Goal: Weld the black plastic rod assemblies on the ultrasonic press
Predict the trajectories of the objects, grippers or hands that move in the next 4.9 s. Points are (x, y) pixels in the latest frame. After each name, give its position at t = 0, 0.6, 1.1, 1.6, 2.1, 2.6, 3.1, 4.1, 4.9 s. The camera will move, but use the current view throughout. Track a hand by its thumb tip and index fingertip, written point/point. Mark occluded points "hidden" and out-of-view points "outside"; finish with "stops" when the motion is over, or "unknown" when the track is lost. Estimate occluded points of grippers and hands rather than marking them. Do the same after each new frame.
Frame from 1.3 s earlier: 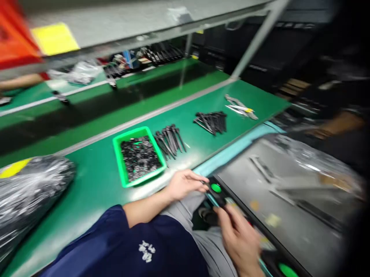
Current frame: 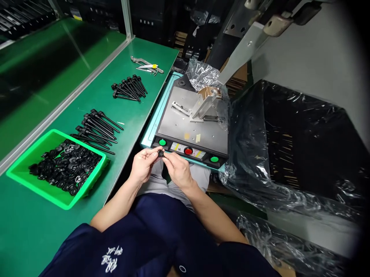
black plastic rod with round head: (161, 154) (170, 147) (230, 92) (223, 85) (218, 88) stops
clear plastic film sheet: (205, 78) (205, 78) (205, 78) (205, 78) (205, 78) (205, 78) (201, 78) (198, 63) (184, 73)
small round black cap: (161, 153) (169, 147) hidden hidden hidden hidden hidden hidden hidden
left hand: (158, 154)/(157, 153) (169, 151)/(169, 145) (187, 97)/(183, 98) (190, 97)/(185, 97) (193, 92)/(188, 93) (186, 82)/(184, 81) (194, 80)/(191, 84) (171, 44)/(170, 44) (162, 63)/(163, 66)
right hand: (164, 159)/(159, 155) (169, 152)/(167, 147) (231, 90)/(230, 90) (220, 85)/(222, 85) (212, 88)/(216, 87) (213, 88)/(211, 86) (208, 118)/(221, 105) (227, 89)/(224, 83) (209, 95)/(202, 92)

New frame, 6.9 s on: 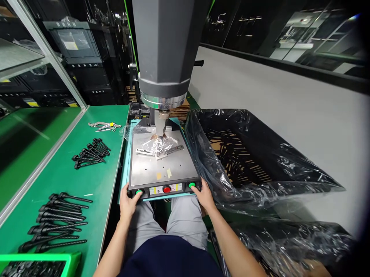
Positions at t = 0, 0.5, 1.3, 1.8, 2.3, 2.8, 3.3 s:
black plastic rod with round head: hidden hidden hidden (162, 137) (168, 166) (154, 174) (96, 167)
clear plastic film sheet: (156, 142) (156, 142) (158, 145) (150, 135) (155, 144) stops
left hand: (139, 191)/(130, 182) (138, 189)/(130, 183) (154, 153)/(152, 146) (153, 141)/(151, 136) (153, 153)/(152, 149) (154, 183)/(157, 175) (103, 167)/(104, 170)

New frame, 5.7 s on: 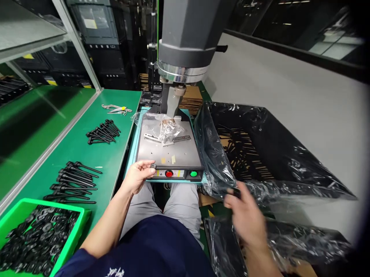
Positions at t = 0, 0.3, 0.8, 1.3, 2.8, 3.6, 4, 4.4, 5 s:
black plastic rod with round head: (232, 192) (164, 176) (161, 171) (166, 167) (173, 121) stops
small round black cap: (153, 165) (156, 171) (159, 170) (163, 167) hidden hidden hidden hidden hidden
left hand: (156, 169)/(154, 162) (159, 175)/(159, 167) (160, 173)/(162, 166) (163, 168)/(165, 162) (169, 129)/(163, 123) (169, 130)/(161, 123) (173, 132)/(163, 121) (175, 133)/(163, 123) (141, 162)/(134, 154)
right hand: (215, 192)/(219, 180) (164, 180)/(165, 172) (162, 176)/(160, 169) (164, 172)/(161, 165) (169, 123)/(171, 120) (169, 121)/(169, 120) (191, 120)/(183, 119) (189, 124)/(186, 125) (197, 168)/(202, 163)

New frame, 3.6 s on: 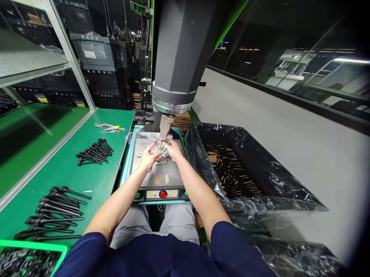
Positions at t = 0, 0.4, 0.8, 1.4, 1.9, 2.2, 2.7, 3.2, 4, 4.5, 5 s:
black plastic rod with round head: (164, 144) (163, 144) (163, 144) (163, 144) (163, 144) (163, 144) hidden hidden (164, 144) (171, 155) (166, 177)
left hand: (163, 151)/(155, 144) (166, 153)/(156, 142) (168, 154)/(157, 143) (134, 183)/(127, 175) (135, 193)/(130, 185) (137, 194)/(130, 185) (137, 194)/(130, 185) (156, 169)/(154, 165) (166, 150)/(163, 152) (163, 151)/(160, 154) (166, 189)/(166, 185)
right hand: (162, 142)/(161, 141) (181, 141)/(175, 139) (180, 143)/(177, 145) (191, 187)/(195, 182) (189, 194)/(195, 185) (190, 194)/(193, 186) (191, 194)/(194, 186) (192, 183)/(191, 179) (163, 145)/(162, 141) (171, 156)/(173, 154) (169, 170)/(169, 166)

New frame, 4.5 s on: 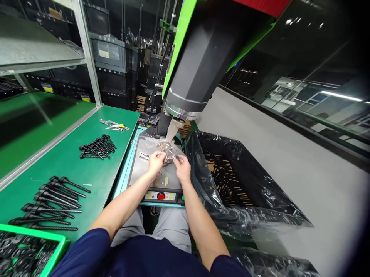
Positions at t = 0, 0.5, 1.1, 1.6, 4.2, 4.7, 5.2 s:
black plastic rod with round head: (176, 158) (170, 177) (142, 175) (73, 196) hidden hidden hidden
black plastic rod with round head: hidden hidden hidden hidden (252, 188) (170, 184) (166, 186)
left hand: (167, 153)/(164, 155) (167, 190)/(167, 187) (149, 186)/(149, 186) (115, 226)/(118, 221) (166, 190)/(163, 183) (171, 188)/(169, 182) (166, 191)/(164, 185)
right hand: (174, 159)/(176, 157) (173, 171)/(172, 168) (143, 182)/(140, 180) (77, 199)/(84, 201) (235, 184)/(247, 178) (168, 191)/(167, 185) (166, 191)/(166, 187)

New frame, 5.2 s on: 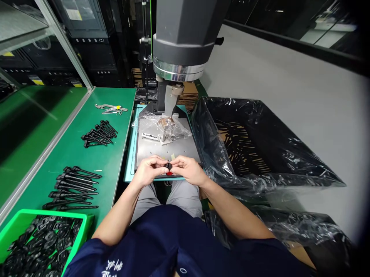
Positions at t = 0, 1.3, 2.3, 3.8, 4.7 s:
black plastic rod with round head: (169, 165) (180, 160) (170, 121) stops
left hand: (169, 171)/(167, 164) (166, 137)/(160, 134) (167, 123)/(163, 124) (169, 132)/(164, 134) (142, 174)/(135, 164)
right hand: (170, 170)/(170, 166) (176, 150)/(178, 150) (167, 123)/(168, 118) (178, 153)/(178, 152) (195, 170)/(202, 160)

